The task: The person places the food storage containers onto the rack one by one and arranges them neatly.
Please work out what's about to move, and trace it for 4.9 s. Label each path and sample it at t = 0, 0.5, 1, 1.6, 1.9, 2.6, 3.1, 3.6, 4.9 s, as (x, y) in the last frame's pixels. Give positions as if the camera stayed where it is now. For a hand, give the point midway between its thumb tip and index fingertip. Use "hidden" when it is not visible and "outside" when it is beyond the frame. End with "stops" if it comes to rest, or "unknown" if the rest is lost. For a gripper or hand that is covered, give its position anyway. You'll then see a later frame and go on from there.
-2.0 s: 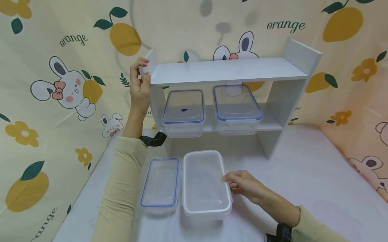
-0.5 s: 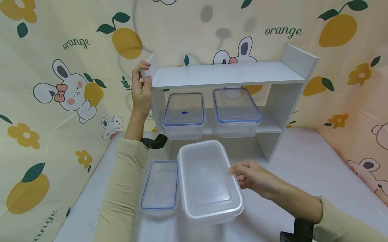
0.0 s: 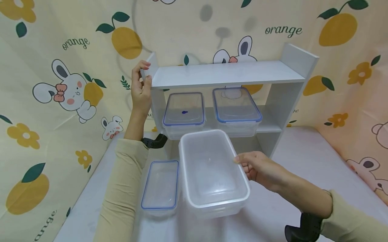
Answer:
clear container with white-rimmed lid: (213, 173) (215, 160) (214, 151) (217, 135) (217, 128) (213, 114) (209, 98) (206, 86) (208, 78)
right hand: (237, 164) (240, 152) (241, 142) (243, 124) (242, 115) (240, 96) (236, 81) (234, 67) (234, 60)

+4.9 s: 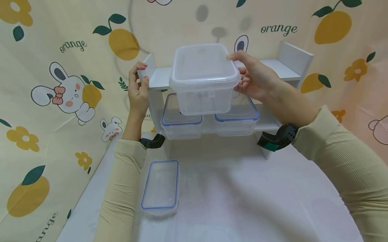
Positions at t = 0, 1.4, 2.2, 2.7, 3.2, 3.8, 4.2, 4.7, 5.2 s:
clear container with white-rimmed lid: (204, 78) (194, 68) (190, 65) (189, 64) (185, 63) stops
right hand: (230, 60) (221, 52) (216, 49) (216, 50) (217, 53) (223, 56) (224, 63) (222, 76) (220, 91)

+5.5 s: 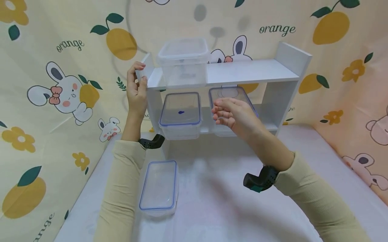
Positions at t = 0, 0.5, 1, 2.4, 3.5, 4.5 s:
right hand: (218, 103) (217, 122) (209, 141) (194, 172) (183, 185) (180, 188)

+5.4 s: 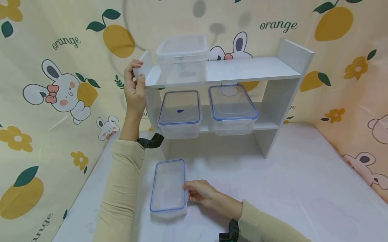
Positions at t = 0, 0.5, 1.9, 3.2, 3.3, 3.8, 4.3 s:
clear container with blue-rimmed lid: (169, 188) (172, 189) (186, 190) (200, 188) (200, 188) (205, 182) (210, 178)
right hand: (187, 187) (190, 187) (208, 185) (223, 183) (223, 182) (228, 177) (234, 171)

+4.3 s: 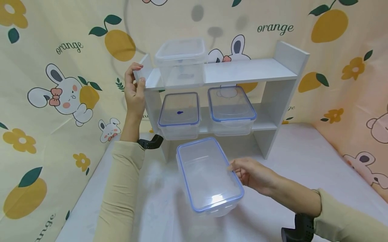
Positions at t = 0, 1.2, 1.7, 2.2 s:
clear container with blue-rimmed lid: (209, 177) (224, 158) (232, 146) (238, 133)
right hand: (232, 171) (250, 149) (258, 138) (268, 125)

